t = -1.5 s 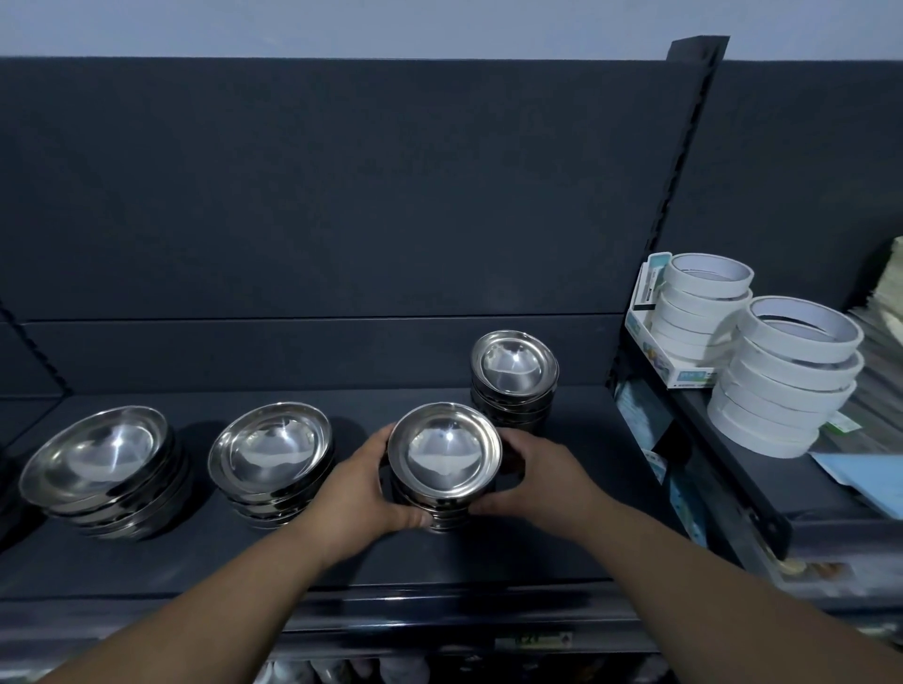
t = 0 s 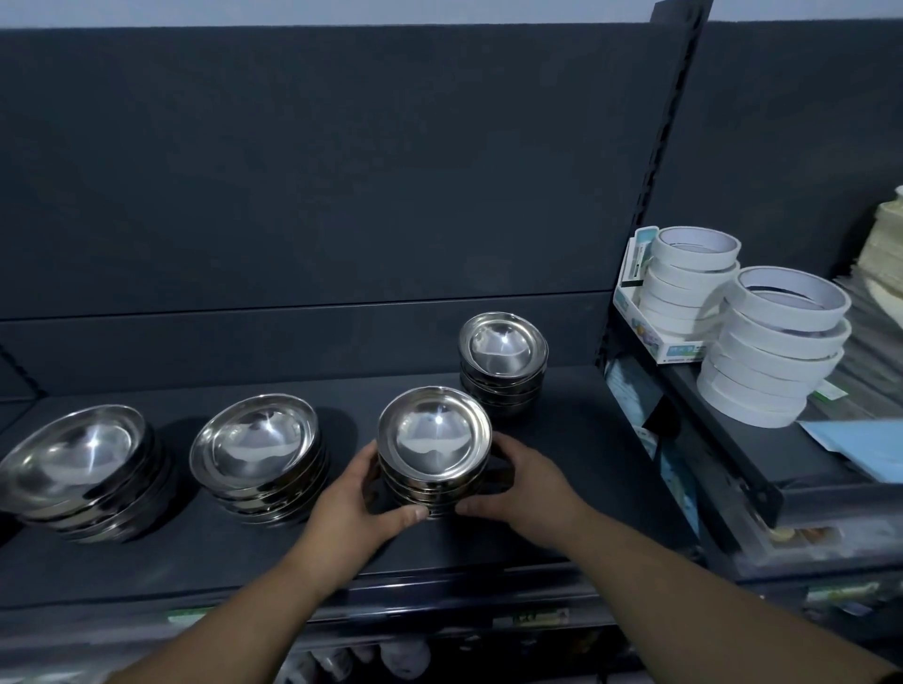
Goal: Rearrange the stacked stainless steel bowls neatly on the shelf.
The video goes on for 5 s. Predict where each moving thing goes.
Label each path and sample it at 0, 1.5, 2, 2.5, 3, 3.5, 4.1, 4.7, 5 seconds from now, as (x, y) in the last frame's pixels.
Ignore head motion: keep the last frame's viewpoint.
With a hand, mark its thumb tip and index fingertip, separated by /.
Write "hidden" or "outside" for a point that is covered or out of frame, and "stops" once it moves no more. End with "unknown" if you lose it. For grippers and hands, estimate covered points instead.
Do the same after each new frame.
stack of stainless steel bowls: (502, 360) (502, 360) (501, 355) (519, 360) (587, 392) (587, 394) (581, 441) stops
left hand: (423, 521)/(397, 441) (437, 383)/(411, 335) (483, 339)/(462, 342) (505, 361)/(502, 357) (591, 398)/(545, 332) (605, 412)/(563, 378) (587, 446)/(539, 425) (556, 444)/(522, 430) (620, 515)/(509, 413)
right hand: (454, 514)/(470, 435) (517, 407)/(538, 392) (524, 362)/(560, 343) (532, 373)/(555, 352) (597, 425)/(624, 399) (610, 414)/(625, 388) (612, 441)/(607, 417) (618, 443)/(621, 417) (604, 495)/(630, 404)

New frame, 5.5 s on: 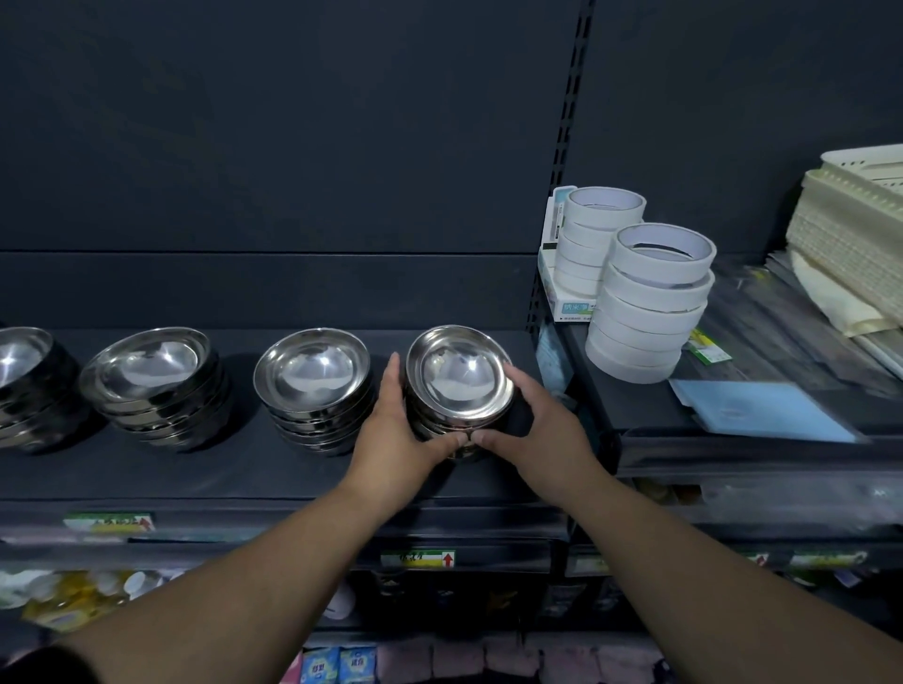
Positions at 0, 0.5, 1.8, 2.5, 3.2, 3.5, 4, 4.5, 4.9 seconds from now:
left hand: (470, 436)/(395, 346) (468, 438)/(406, 340) (450, 442)/(403, 386) (456, 412)/(398, 359) (464, 457)/(415, 377) (462, 460)/(410, 373) (471, 442)/(405, 368) (469, 443)/(408, 368) (460, 428)/(403, 362)
right hand: (470, 435)/(500, 359) (474, 439)/(496, 369) (475, 447)/(502, 382) (495, 385)/(501, 358) (472, 465)/(510, 386) (474, 463)/(517, 377) (477, 436)/(511, 381) (479, 439)/(509, 384) (480, 428)/(509, 372)

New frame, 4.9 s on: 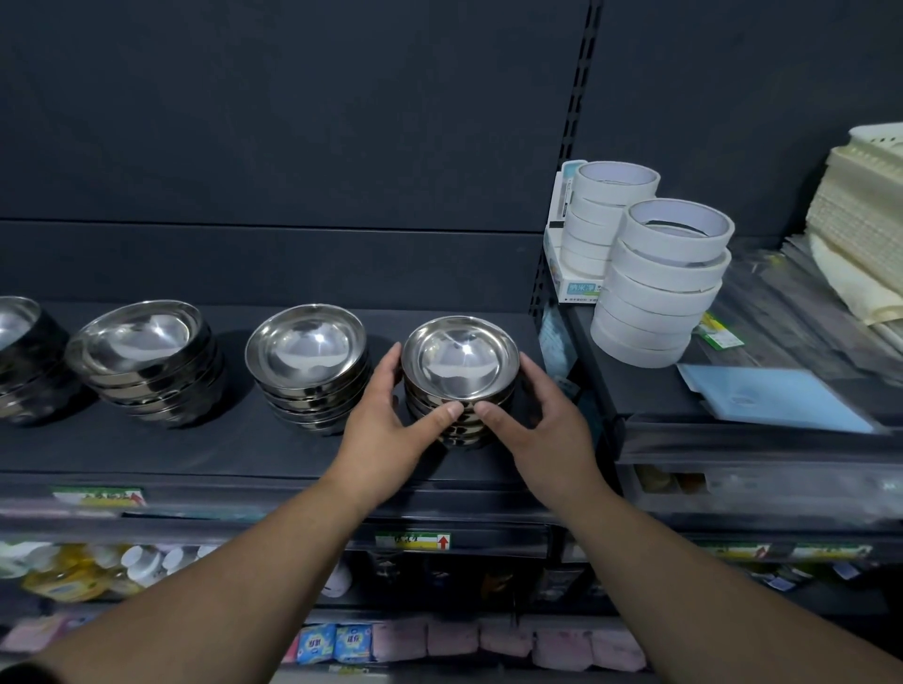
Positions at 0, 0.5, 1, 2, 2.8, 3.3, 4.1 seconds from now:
stack of stainless steel bowls: (309, 365) (309, 365) (309, 365) (304, 357) (311, 360) (331, 363) (331, 363)
stack of stainless steel bowls: (31, 358) (31, 358) (31, 358) (31, 358) (31, 358) (31, 358) (53, 355)
left hand: (457, 409)/(400, 341) (455, 451)/(384, 381) (255, 406)/(239, 387) (233, 362)/(257, 333) (276, 385)/(256, 333) (178, 447)/(179, 425) outside
right hand: (478, 409)/(510, 353) (470, 457)/(519, 405) (356, 462)/(373, 427) (302, 387)/(358, 351) (290, 393)/(350, 340) (246, 457)/(265, 448) outside/(36, 384)

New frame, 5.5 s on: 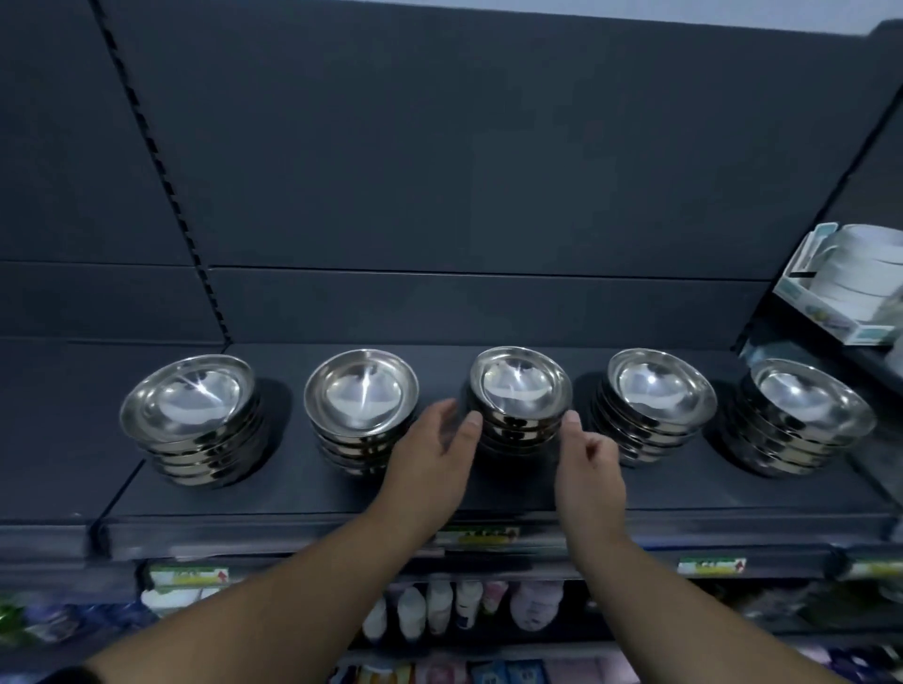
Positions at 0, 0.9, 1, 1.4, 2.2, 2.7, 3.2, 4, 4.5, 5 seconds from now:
left hand: (477, 415)/(460, 391) (470, 447)/(443, 439) (446, 471)/(444, 466) (115, 421)/(82, 403) (189, 465)/(173, 381) (182, 467)/(173, 398) (210, 516)/(205, 503) (362, 441)/(330, 375) (351, 474)/(313, 460) (501, 482)/(434, 414)
right hand: (575, 412)/(564, 437) (541, 448)/(533, 481) (501, 461)/(499, 499) (279, 475)/(280, 460) (236, 447)/(263, 394) (207, 474)/(255, 401) (259, 485)/(280, 481) (346, 454)/(406, 403) (405, 474)/(427, 456) (529, 471)/(558, 441)

